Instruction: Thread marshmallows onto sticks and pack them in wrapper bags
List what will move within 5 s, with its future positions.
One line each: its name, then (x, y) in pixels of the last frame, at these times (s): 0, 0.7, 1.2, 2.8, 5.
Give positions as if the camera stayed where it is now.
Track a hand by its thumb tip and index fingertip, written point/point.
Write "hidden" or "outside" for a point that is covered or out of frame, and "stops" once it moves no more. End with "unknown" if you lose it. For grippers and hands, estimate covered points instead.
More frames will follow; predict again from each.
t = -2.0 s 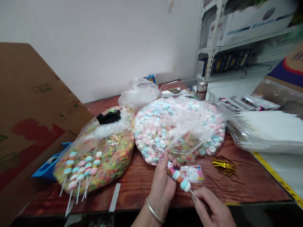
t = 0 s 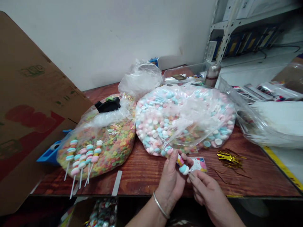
marshmallow skewer: (180, 165) (176, 158) (175, 159) (173, 155) (147, 158)
printed clear wrapper bag: (172, 154) (171, 151) (168, 151) (173, 154) (147, 157)
left hand: (177, 151)/(181, 153) (174, 148)/(178, 148) (170, 143)/(171, 141) (183, 153)/(185, 154) (159, 173)/(154, 165)
right hand: (190, 173)/(190, 183) (192, 180)/(188, 184) (191, 177)/(189, 186) (189, 175)/(184, 177) (212, 187)/(207, 190)

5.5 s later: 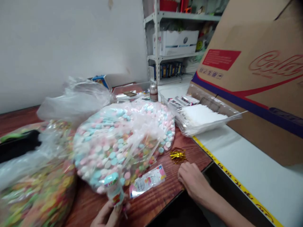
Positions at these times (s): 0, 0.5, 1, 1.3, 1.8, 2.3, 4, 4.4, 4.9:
marshmallow skewer: (131, 187) (159, 167) (162, 167) (160, 163) (156, 159) (153, 159) hidden hidden hidden
printed clear wrapper bag: (131, 186) (160, 166) (163, 165) (161, 160) (157, 157) (153, 156) hidden hidden hidden
gold twist tie: hidden (174, 170) (153, 171) (155, 175) (153, 173) (150, 173) hidden hidden hidden
printed clear wrapper bag: (148, 181) (148, 181) (148, 181) (148, 181) (148, 181) (148, 181) (148, 181) (141, 194) (138, 189)
right hand: (180, 178)/(179, 184) (182, 171)/(182, 181) (158, 178)/(158, 185) (157, 178)/(157, 180) (157, 174)/(156, 180) (155, 176)/(151, 178) (158, 180)/(158, 185) (158, 177)/(156, 178) (159, 182)/(154, 184)

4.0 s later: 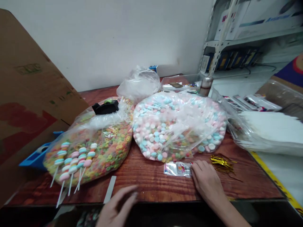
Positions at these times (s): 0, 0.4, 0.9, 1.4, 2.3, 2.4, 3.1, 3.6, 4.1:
printed clear wrapper bag: (178, 169) (181, 169) (186, 162) (187, 161) (173, 163) (171, 163) (175, 166) (169, 165) (141, 178)
left hand: (137, 196)/(135, 189) (204, 207)/(206, 205) (178, 166)/(177, 162) (178, 164)/(175, 162) (170, 161)/(171, 162) (168, 160)/(169, 162) (173, 162)/(171, 160) (170, 162)/(168, 164) (156, 169)/(158, 173)
right hand: (193, 168)/(192, 172) (194, 166)/(192, 166) (198, 170)/(192, 168) (192, 165)/(191, 164) (186, 168)/(186, 176) (187, 171)/(187, 165) (181, 175)/(175, 170) (179, 171)/(170, 174) (164, 181)/(162, 184)

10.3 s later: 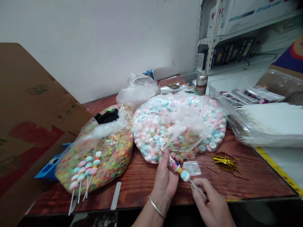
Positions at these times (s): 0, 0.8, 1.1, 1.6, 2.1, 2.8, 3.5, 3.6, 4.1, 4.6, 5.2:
marshmallow skewer: (180, 171) (177, 171) (177, 170) (175, 164) (175, 164) (175, 168) stops
left hand: (167, 151)/(169, 150) (169, 150)/(169, 149) (168, 149)/(171, 151) (171, 151)/(175, 151) (171, 153)/(178, 154) (161, 148)/(168, 151) (168, 150)/(172, 154) (168, 150)/(172, 154) (168, 152)/(174, 156) (170, 152)/(176, 157) (168, 148)/(169, 148)
right hand: (194, 188)/(191, 187) (190, 184)/(188, 196) (192, 191)/(188, 185) (190, 182)/(187, 186) (188, 176)/(189, 192) (190, 186)/(193, 199) (190, 187)/(189, 194) (190, 187)/(189, 194) (190, 178)/(191, 191) (190, 184)/(188, 190) (189, 181)/(191, 191)

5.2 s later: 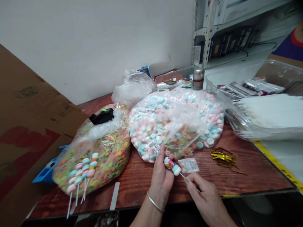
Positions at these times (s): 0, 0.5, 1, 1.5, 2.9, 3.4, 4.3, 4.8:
printed clear wrapper bag: (164, 158) (164, 155) (168, 152) (169, 156) (175, 159) (172, 155) (167, 154) (193, 153)
marshmallow skewer: (172, 166) (173, 165) (174, 161) (173, 162) (176, 160) (172, 156) (168, 155) (191, 154)
gold twist tie: hidden hidden hidden hidden hidden hidden (216, 155) (182, 159)
left hand: (164, 147)/(165, 147) (166, 149)/(170, 150) (172, 152)/(177, 154) (169, 149)/(171, 150) (182, 166)/(185, 159) (183, 170)/(187, 166) (172, 164)/(174, 162) (178, 162)/(185, 161)
right hand: (186, 180)/(188, 190) (187, 177)/(189, 193) (186, 179)/(185, 187) (188, 180)/(187, 188) (186, 168)/(182, 172) (184, 171)/(184, 181) (221, 165)/(214, 167) (186, 168)/(185, 174)

